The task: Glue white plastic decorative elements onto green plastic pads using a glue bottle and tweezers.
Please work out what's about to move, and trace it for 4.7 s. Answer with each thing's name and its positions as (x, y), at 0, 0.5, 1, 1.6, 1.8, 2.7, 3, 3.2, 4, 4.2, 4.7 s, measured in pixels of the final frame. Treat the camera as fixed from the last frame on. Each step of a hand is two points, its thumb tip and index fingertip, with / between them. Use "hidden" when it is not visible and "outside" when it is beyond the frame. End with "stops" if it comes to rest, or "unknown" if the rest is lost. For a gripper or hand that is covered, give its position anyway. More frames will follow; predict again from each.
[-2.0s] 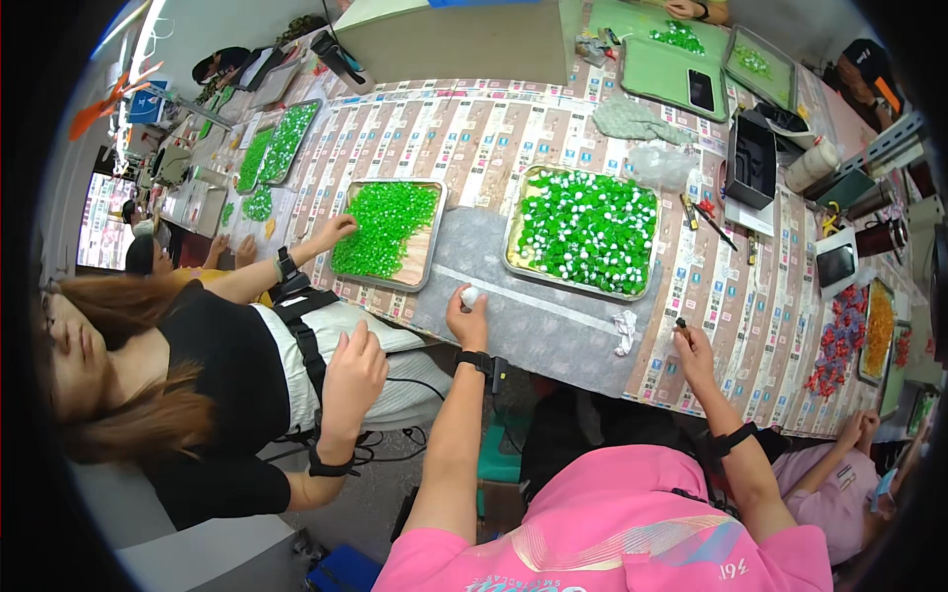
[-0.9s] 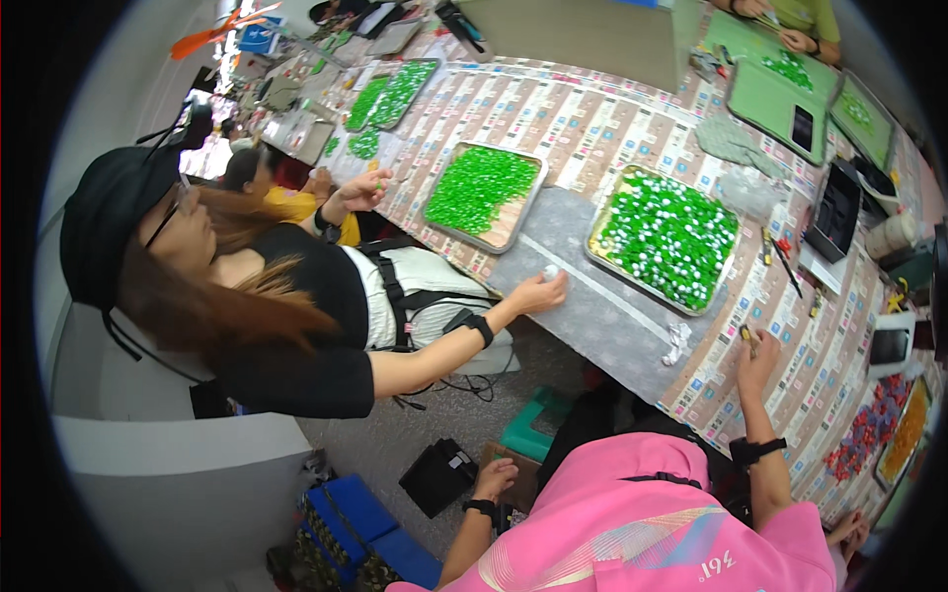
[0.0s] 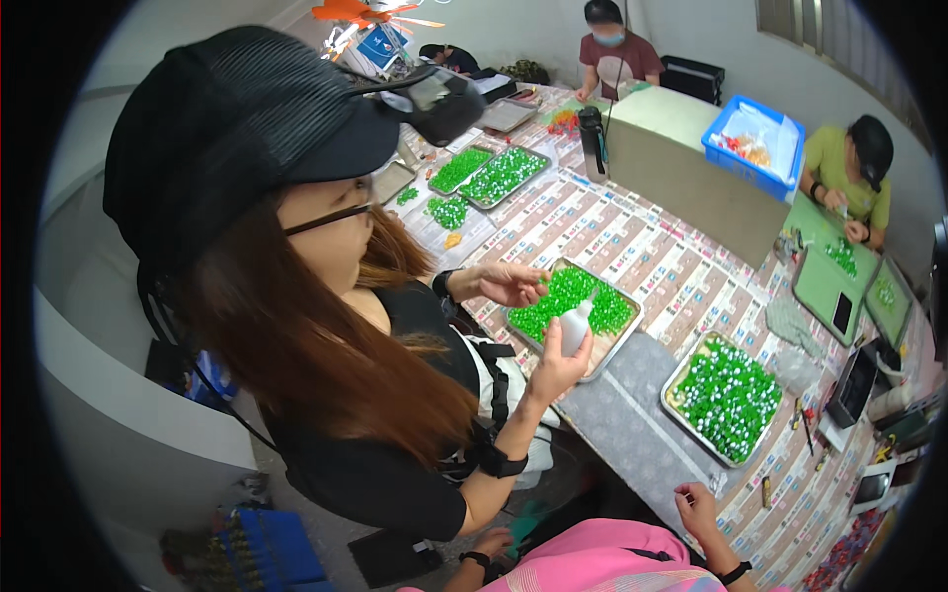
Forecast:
left hand: (522, 499)/(524, 492) (573, 323)/(580, 321) (576, 327)/(584, 324) (576, 325)/(583, 321) (579, 326)/(586, 323) (547, 312)/(564, 307) (542, 309)/(556, 304) (542, 307)/(556, 304) (536, 312)/(554, 306) (520, 311)/(537, 302) (592, 362)/(612, 355)

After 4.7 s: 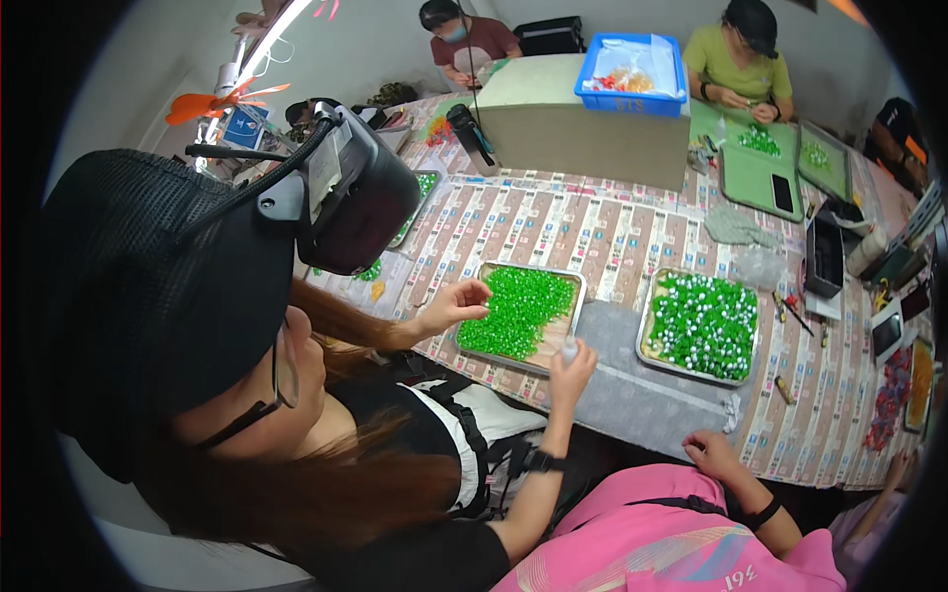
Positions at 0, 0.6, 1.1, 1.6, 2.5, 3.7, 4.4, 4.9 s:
small green plastic pad: hidden hidden hidden hidden (561, 318) (621, 411) (629, 453) (627, 456)
left hand: (555, 352)/(572, 337) (618, 371)/(627, 364) (567, 353)/(603, 340) (535, 339)/(552, 328) (518, 337)/(524, 323) (592, 510)/(584, 495) (599, 528)/(594, 513) (522, 444)/(539, 435)
right hand: (688, 449)/(687, 445) (675, 396)/(673, 393) (639, 398)/(637, 396) (630, 314)/(625, 314) (569, 314)/(566, 313) (622, 420)/(618, 412) (633, 459)/(626, 449) (631, 463)/(625, 452)

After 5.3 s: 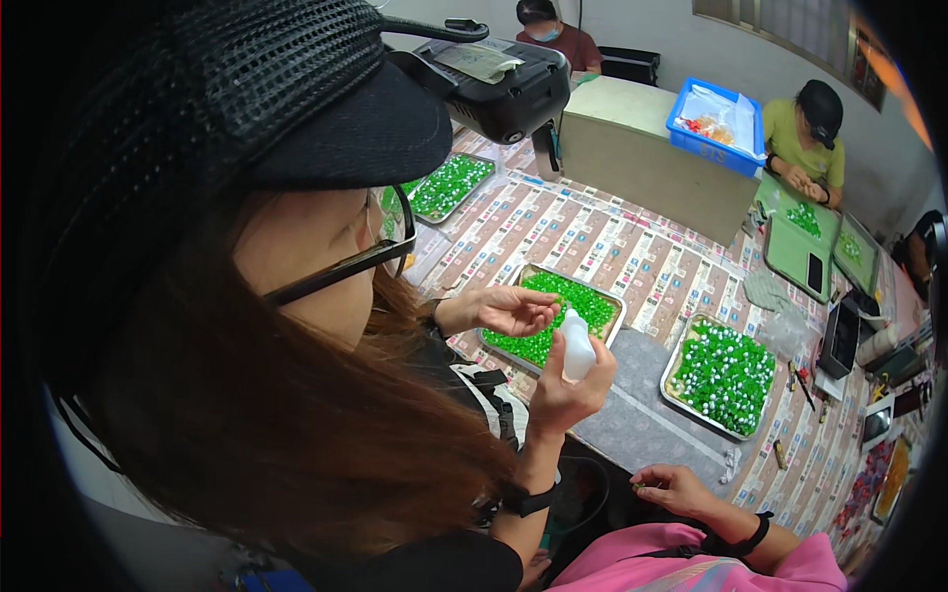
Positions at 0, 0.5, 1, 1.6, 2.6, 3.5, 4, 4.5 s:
small green plastic pad: (635, 485) (637, 483) (637, 477) (645, 474) (654, 477) (664, 487) stops
left hand: (567, 338)/(588, 336) (567, 342)/(586, 342) (562, 342)/(582, 341) (553, 340)/(572, 338) (587, 426)/(596, 425) (641, 367)/(645, 360) (581, 351)/(585, 346) (586, 359)/(589, 353)
right hand: (638, 494)/(633, 482) (637, 491)/(632, 479) (640, 486)/(635, 475) (647, 481)/(642, 471) (658, 483)/(653, 474) (668, 493)/(662, 484) (668, 489)/(662, 480) unknown

